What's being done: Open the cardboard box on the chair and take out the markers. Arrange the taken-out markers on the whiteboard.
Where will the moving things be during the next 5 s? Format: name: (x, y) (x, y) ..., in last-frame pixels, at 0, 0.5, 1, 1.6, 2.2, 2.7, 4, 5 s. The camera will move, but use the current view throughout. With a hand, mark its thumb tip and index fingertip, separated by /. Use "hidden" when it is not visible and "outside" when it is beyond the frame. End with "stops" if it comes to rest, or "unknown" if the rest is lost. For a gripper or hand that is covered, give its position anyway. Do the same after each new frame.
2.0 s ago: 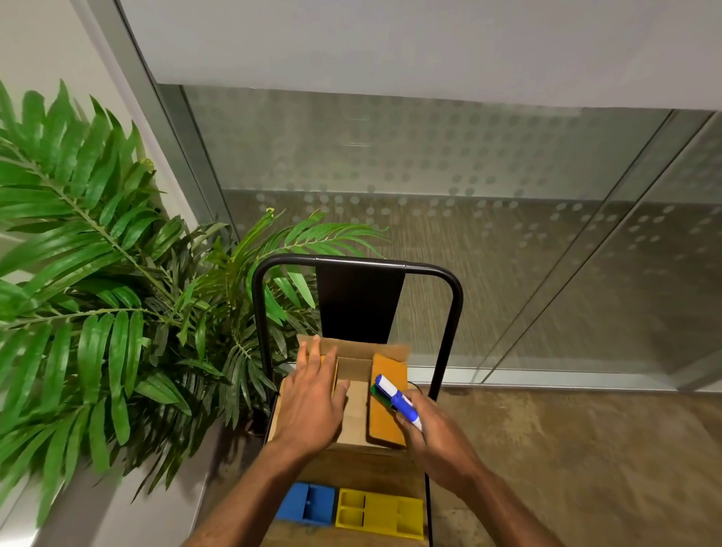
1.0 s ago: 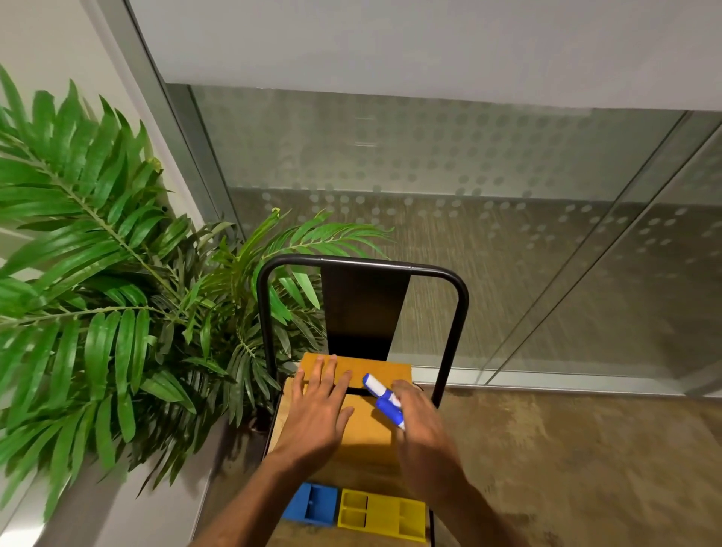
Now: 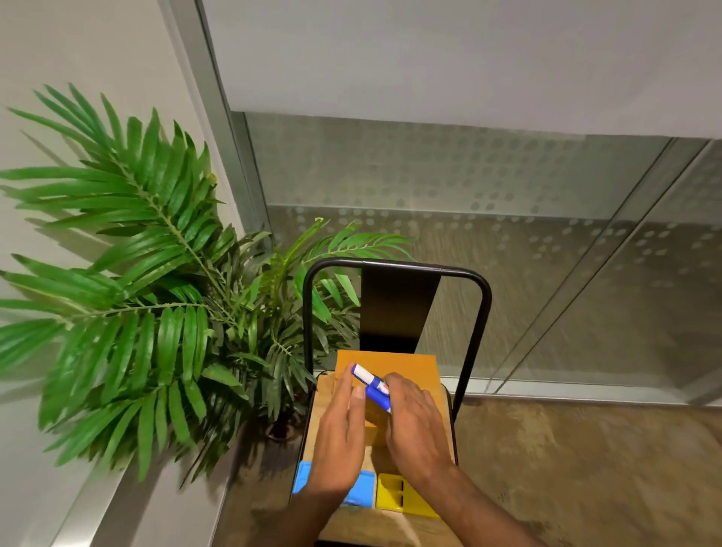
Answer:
bunch of blue-capped markers: (373, 387) (302, 440) outside hidden hidden hidden hidden hidden
left hand: (361, 390)/(354, 359) (323, 429)/(344, 445) outside unknown
right hand: (387, 415)/(379, 391) (333, 453)/(326, 426) outside unknown

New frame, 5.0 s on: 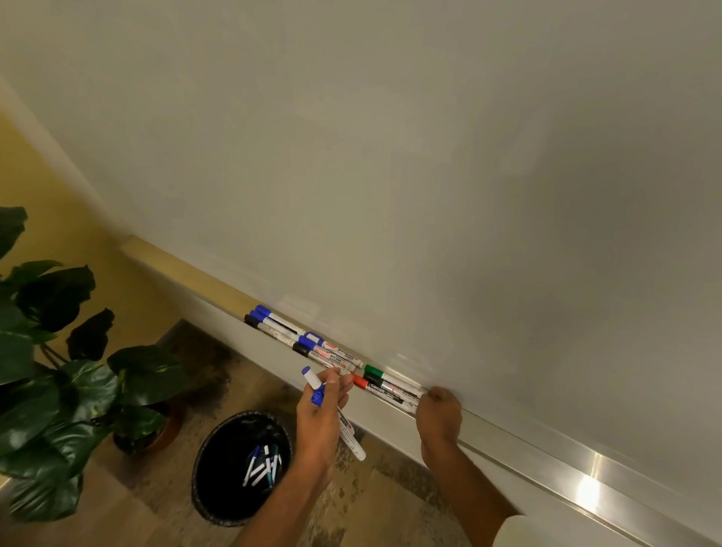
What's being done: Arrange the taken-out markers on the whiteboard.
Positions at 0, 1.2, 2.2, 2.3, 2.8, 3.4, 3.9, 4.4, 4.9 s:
bunch of blue-capped markers: (334, 414) (398, 414) (453, 425) (457, 430) (455, 428) stops
left hand: (334, 375)/(341, 369) (391, 379)/(399, 379) (466, 470)/(453, 417) (466, 472)/(457, 418) (473, 472)/(469, 416) (460, 472)/(456, 417) (484, 457)/(469, 407) (517, 482)/(487, 405) outside/(641, 510)
right hand: (426, 401)/(422, 393) (424, 420)/(412, 421) (483, 434)/(478, 426) (481, 435)/(478, 428) (495, 446)/(492, 434) (488, 448)/(488, 432) (498, 441)/(496, 429) (526, 476)/(537, 442) outside

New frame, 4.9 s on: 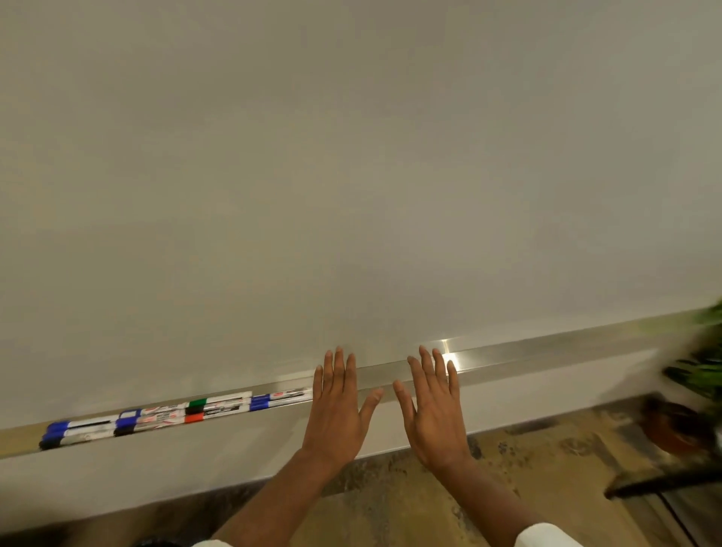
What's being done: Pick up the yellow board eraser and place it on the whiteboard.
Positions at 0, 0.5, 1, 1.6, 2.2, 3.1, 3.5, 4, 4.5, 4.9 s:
left hand: (380, 393)/(351, 350) (586, 446)/(541, 379) outside/(709, 388) outside outside outside outside outside outside outside
right hand: (401, 383)/(412, 355) (610, 437)/(624, 401) outside outside outside outside outside outside outside outside

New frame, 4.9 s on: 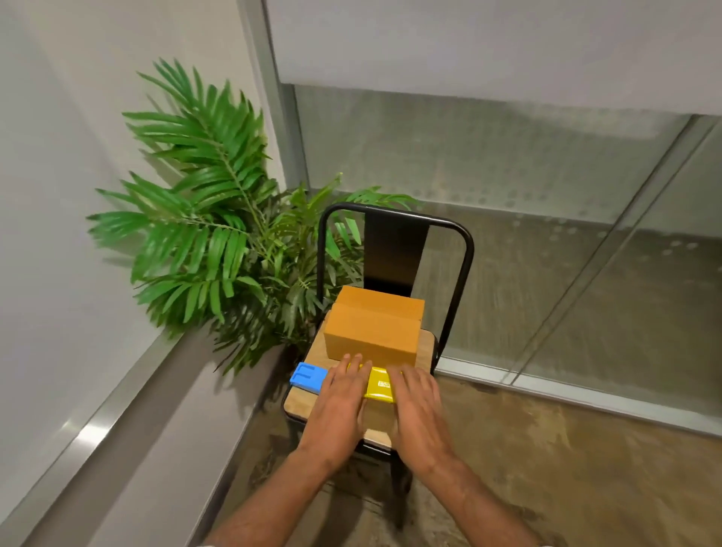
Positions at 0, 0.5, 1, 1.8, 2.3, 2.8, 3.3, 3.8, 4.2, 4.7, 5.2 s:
yellow board eraser: (379, 385) (291, 424) outside hidden hidden hidden hidden hidden hidden hidden hidden
left hand: (363, 395)/(368, 356) (271, 451)/(264, 399) outside unknown
right hand: (407, 427)/(388, 369) (331, 459)/(294, 404) outside unknown

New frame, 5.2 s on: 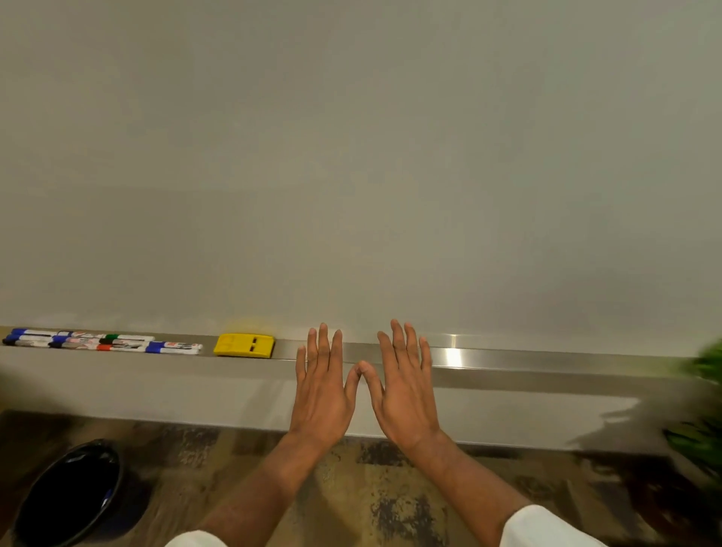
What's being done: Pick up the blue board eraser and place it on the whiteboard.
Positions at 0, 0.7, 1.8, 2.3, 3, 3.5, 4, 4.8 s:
left hand: (357, 364)/(336, 330) (524, 451)/(514, 386) outside outside outside outside outside outside
right hand: (367, 363)/(384, 333) (538, 451)/(581, 422) outside outside outside outside outside outside

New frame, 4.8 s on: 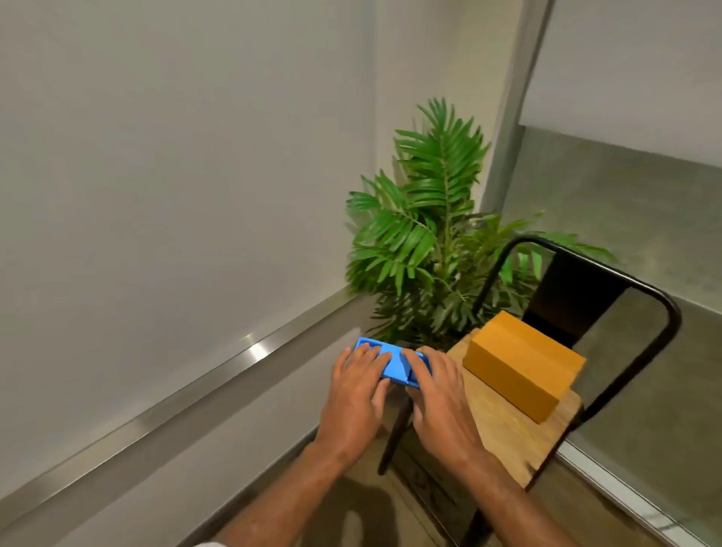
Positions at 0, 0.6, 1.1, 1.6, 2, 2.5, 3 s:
blue board eraser: (394, 362) (113, 458) outside outside outside outside outside
left hand: (388, 381)/(390, 352) (103, 489)/(96, 448) outside outside outside outside outside
right hand: (415, 397)/(408, 354) (150, 486)/(127, 440) outside outside outside outside outside

